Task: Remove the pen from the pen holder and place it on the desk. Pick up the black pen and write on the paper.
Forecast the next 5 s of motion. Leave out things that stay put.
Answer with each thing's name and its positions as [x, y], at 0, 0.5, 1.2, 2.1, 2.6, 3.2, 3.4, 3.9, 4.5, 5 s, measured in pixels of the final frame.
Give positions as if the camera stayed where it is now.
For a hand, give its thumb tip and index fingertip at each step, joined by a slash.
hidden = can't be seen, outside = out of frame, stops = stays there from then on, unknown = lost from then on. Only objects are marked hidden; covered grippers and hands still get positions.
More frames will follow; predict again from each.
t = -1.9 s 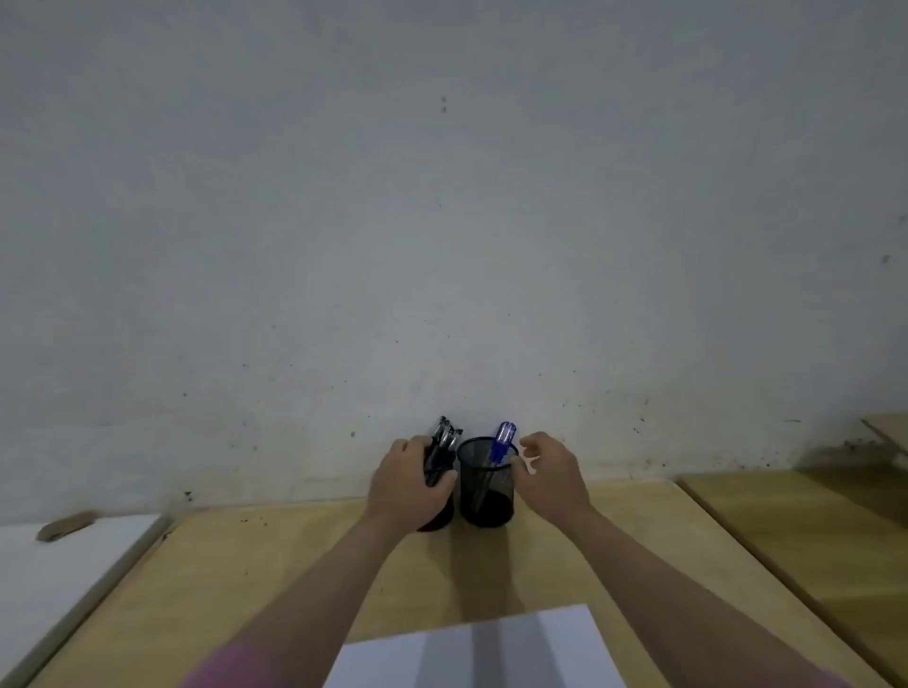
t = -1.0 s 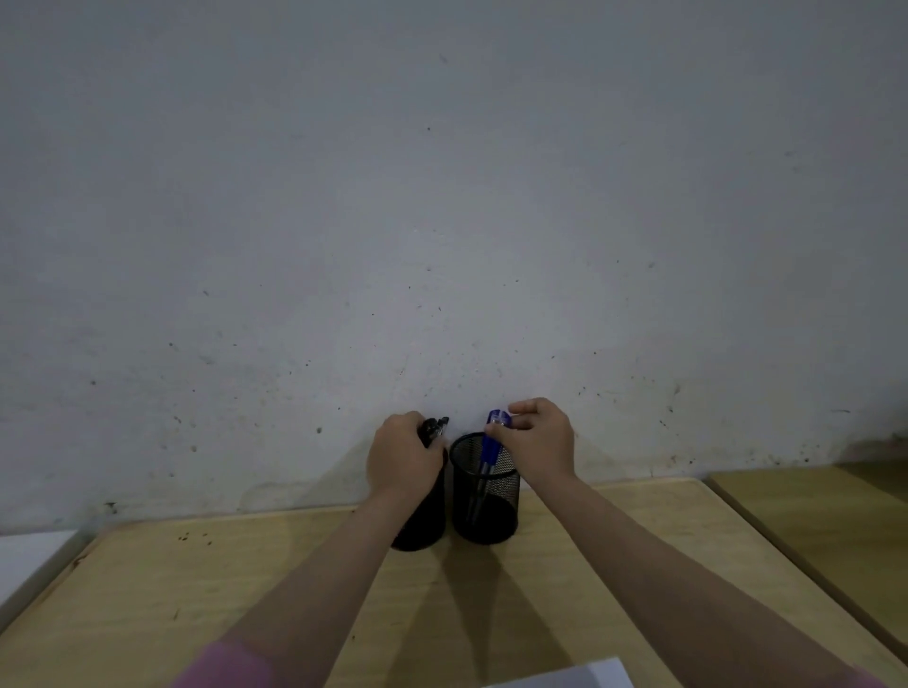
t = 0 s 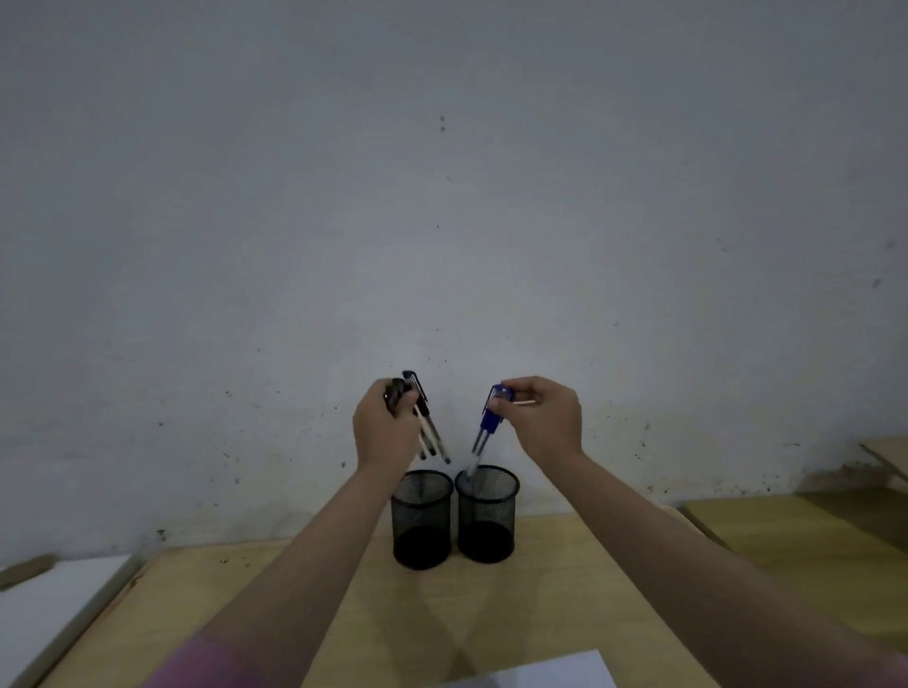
black pen: hidden [369, 597] [394, 654] [356, 649] [359, 653] [394, 614] [395, 618] [434, 584] [509, 549] [455, 598]
black pen: hidden [378, 549] [398, 599] [381, 637] stops
black pen: hidden [369, 545] [380, 599] [366, 607] stops
black pen with white label: hidden [366, 544] [386, 595] [367, 600] stops
pair of blue pens: [488, 427] [473, 558] [461, 612] [471, 643] stops
pen cap with black clip: hidden hidden hidden [310, 655] [310, 655] [348, 616] [350, 629] [355, 618] [266, 673] [279, 685]
left hand: [409, 389]/[410, 395] [339, 513]/[333, 505] [369, 582]/[352, 582] outside outside/[296, 677] [344, 653]/[339, 613] [347, 645]/[349, 628] [347, 642]/[347, 640] [255, 680]/[261, 664] outside
right hand: [489, 403]/[498, 390] [489, 514]/[496, 491] [504, 574]/[509, 560] [366, 656]/[368, 647] [369, 653]/[372, 658] [420, 628]/[431, 619] [426, 617]/[430, 618] [389, 602]/[381, 622] [461, 554]/[458, 577] [391, 623]/[392, 628]

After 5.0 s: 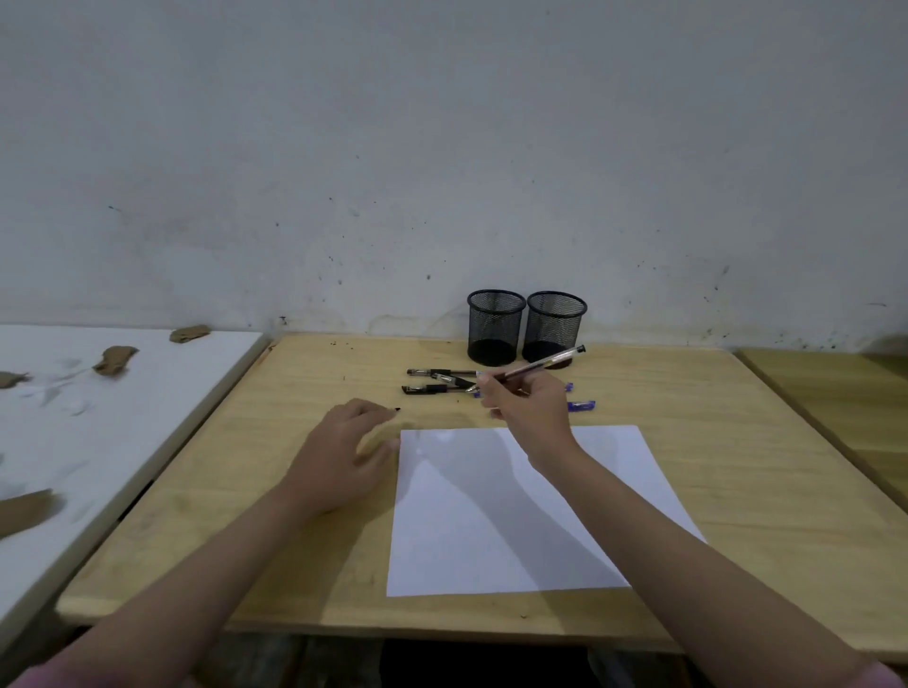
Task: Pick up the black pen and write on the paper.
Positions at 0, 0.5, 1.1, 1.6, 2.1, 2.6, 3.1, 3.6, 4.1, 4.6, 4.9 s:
black pen: [529, 369] [479, 409] [461, 403] [455, 407] [452, 406] [455, 405] [459, 406] [456, 404] [460, 405] [483, 398] [481, 386]
left hand: [397, 437]/[395, 410] [405, 489]/[407, 437] [409, 491]/[405, 437] [410, 491]/[404, 439] [409, 492]/[405, 438] [410, 493]/[404, 438] [411, 493]/[405, 438] [410, 492]/[404, 438] [409, 492]/[405, 440] [394, 452]/[391, 422] [384, 416]/[381, 403]
right hand: [480, 374]/[481, 376] [429, 412]/[440, 418] [424, 408]/[438, 413] [418, 413]/[435, 417] [416, 417]/[431, 418] [420, 415]/[435, 415] [425, 413]/[438, 415] [424, 416]/[437, 416] [430, 416]/[441, 416] [436, 386]/[449, 396] [430, 379]/[439, 377]

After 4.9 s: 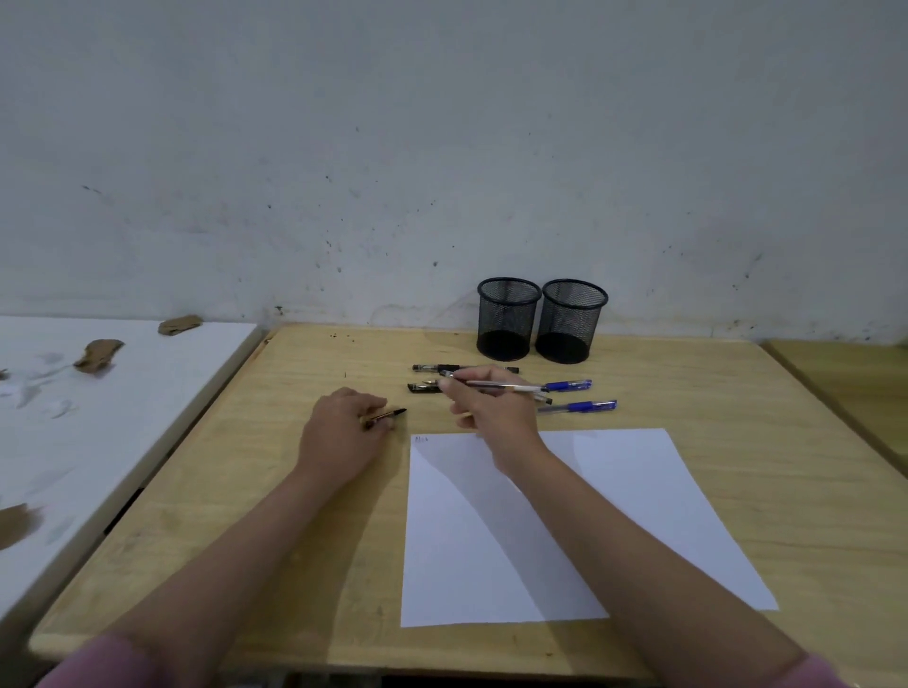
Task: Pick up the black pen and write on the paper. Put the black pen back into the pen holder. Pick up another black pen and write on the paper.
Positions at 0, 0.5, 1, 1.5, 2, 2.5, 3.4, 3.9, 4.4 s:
black pen: [495, 386] [507, 392] [531, 379] [504, 356] [562, 308] [532, 256] [520, 302] stops
black pen: [454, 374] [454, 374] [454, 374] [454, 374] [454, 374] [454, 374] [454, 374] [481, 381] [497, 381]
pen cap with black clip: [386, 416] [446, 393] [466, 390] [462, 359] [561, 260] [546, 225] [531, 269] stops
left hand: [390, 417]/[386, 403] [433, 404]/[438, 392] [452, 396]/[468, 388] [473, 359]/[480, 351] [492, 311]/[481, 284] [514, 294]/[493, 295] [448, 382]/[433, 350] [403, 451]/[396, 427] [417, 426]/[408, 381]
right hand: [440, 380]/[450, 378] [476, 392]/[482, 395] [493, 384]/[501, 384] [509, 370]/[530, 376] [553, 313]/[577, 224] [534, 229]/[553, 211] [508, 346]/[500, 346] [503, 387]/[498, 385] [508, 382]/[512, 365]

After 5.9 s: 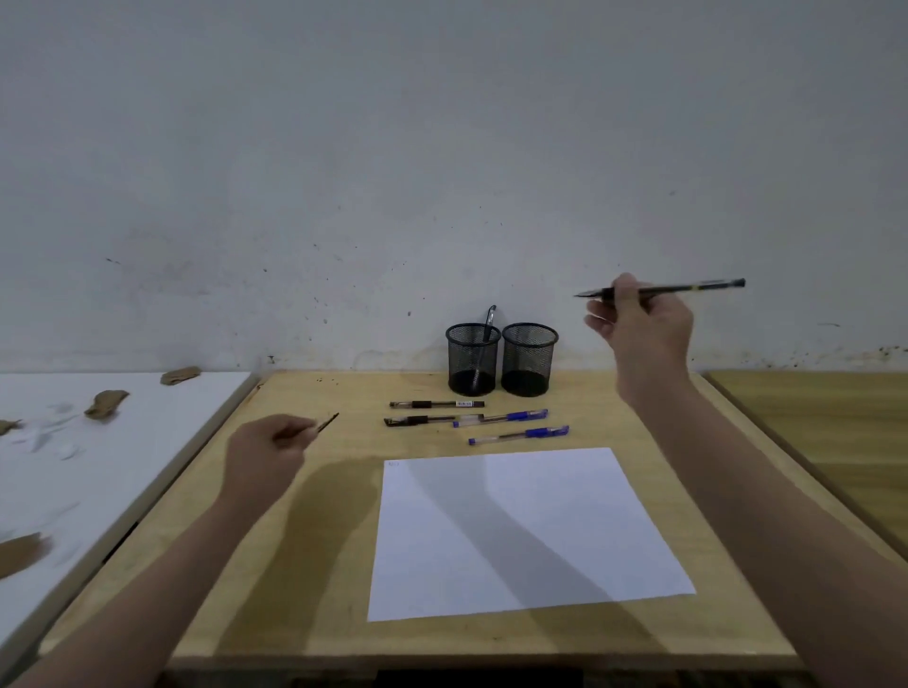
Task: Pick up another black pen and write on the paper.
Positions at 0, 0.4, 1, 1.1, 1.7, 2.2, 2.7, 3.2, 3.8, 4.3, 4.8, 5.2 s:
black pen: [661, 289] [561, 363] [501, 426] [484, 426] [463, 442] [464, 443] [466, 444] [470, 445] [474, 443] [495, 439] [468, 430] [469, 422]
pen cap with black clip: [325, 424] [367, 460] [363, 460] [363, 460] [363, 460] [363, 460] [363, 460] [363, 460] [363, 460] [363, 460] [372, 460] [396, 440]
left hand: [314, 428]/[318, 422] [354, 454]/[360, 449] [407, 521]/[404, 494] [412, 527]/[406, 496] [412, 528]/[404, 485] [413, 526]/[403, 489] [413, 526]/[403, 488] [414, 526]/[404, 488] [412, 527]/[402, 489] [413, 527]/[403, 487] [361, 459]/[362, 454] [393, 447]/[392, 436]
right hand: [622, 275]/[610, 288] [514, 365]/[518, 370] [454, 432]/[466, 435] [439, 431]/[450, 432] [425, 450]/[439, 452] [426, 450]/[438, 453] [428, 452]/[442, 454] [434, 451]/[446, 452] [438, 452]/[449, 452] [449, 443]/[460, 445] [434, 415]/[432, 421] [435, 412]/[436, 422]

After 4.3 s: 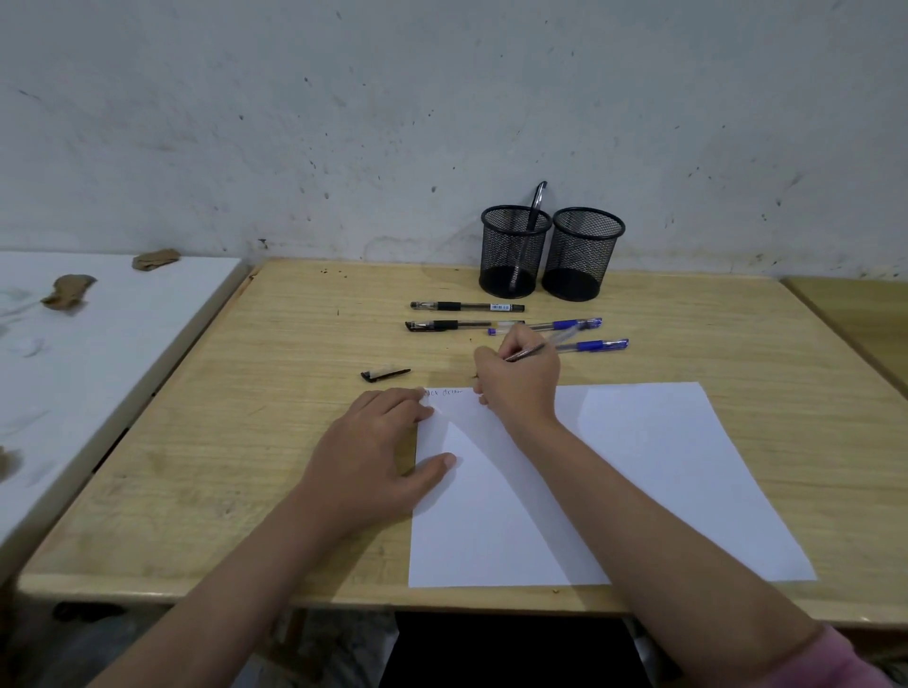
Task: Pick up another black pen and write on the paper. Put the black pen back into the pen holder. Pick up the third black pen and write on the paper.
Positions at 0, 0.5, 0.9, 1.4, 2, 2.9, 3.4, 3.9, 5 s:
black pen: [533, 349] [503, 338] [508, 330] [516, 320] [497, 281] [525, 238] stops
black pen: [464, 325] [464, 325] [464, 325] [464, 325] [464, 325] [464, 325] [464, 325] [442, 323] [565, 347]
pen cap with black clip: [384, 373] [395, 373] [428, 354] [457, 341] hidden hidden hidden hidden hidden
pen cap with black clip: hidden hidden hidden hidden hidden hidden [419, 324] [419, 324] [480, 375]
left hand: [451, 458]/[434, 407] [382, 371]/[382, 365] [425, 362]/[424, 349] [439, 349]/[448, 337] [509, 269]/[517, 233] [524, 226]/[492, 208] [432, 332]/[396, 294] [416, 373]/[377, 332] [480, 386]/[490, 375]
right hand: [487, 356]/[505, 361] [475, 323]/[471, 331] [481, 321]/[484, 335] [485, 312]/[488, 325] [523, 300]/[521, 267] [553, 197]/[564, 163] [495, 296]/[487, 292] [462, 312]/[447, 306] [536, 344]/[539, 361]

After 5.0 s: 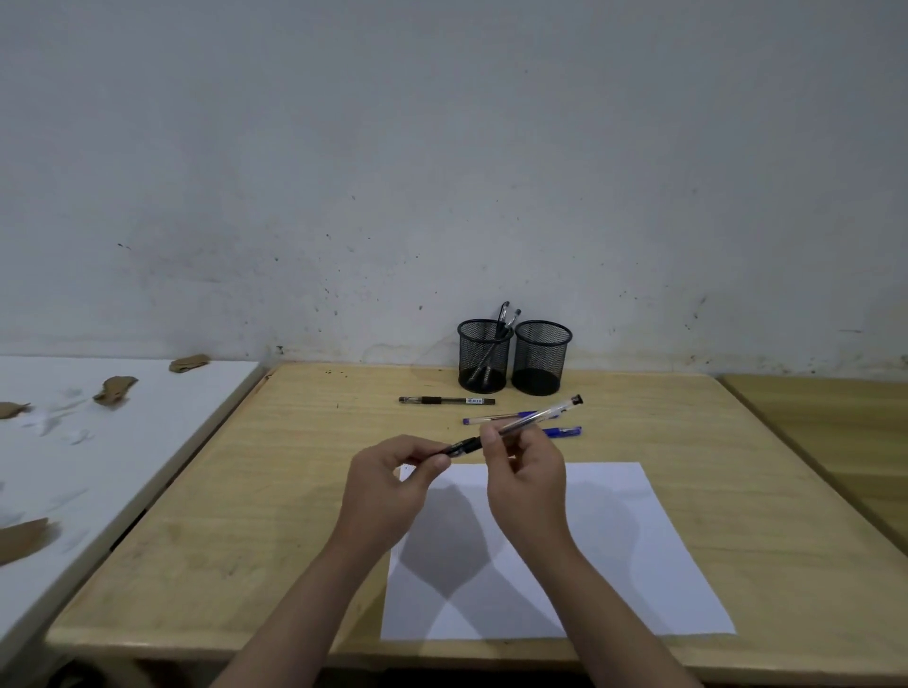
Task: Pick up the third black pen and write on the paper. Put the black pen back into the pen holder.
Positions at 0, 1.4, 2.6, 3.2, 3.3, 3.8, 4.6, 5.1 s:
black pen: [508, 427] [591, 419] [509, 440] [506, 445] [507, 446] [509, 446] [505, 434] [499, 403]
pen cap with black clip: [445, 451] [375, 433] [392, 442] [392, 442] [392, 442] [392, 442] [394, 442] [431, 421]
left hand: [445, 459]/[451, 449] [372, 436]/[371, 427] [428, 524]/[426, 470] [429, 525]/[425, 472] [428, 525]/[424, 472] [429, 525]/[427, 471] [392, 443]/[392, 441] [427, 430]/[431, 420]
right hand: [485, 424]/[485, 436] [555, 403]/[551, 412] [465, 440]/[483, 449] [469, 451]/[483, 456] [470, 454]/[486, 458] [475, 457]/[489, 457] [479, 425]/[476, 428] [475, 403]/[471, 403]

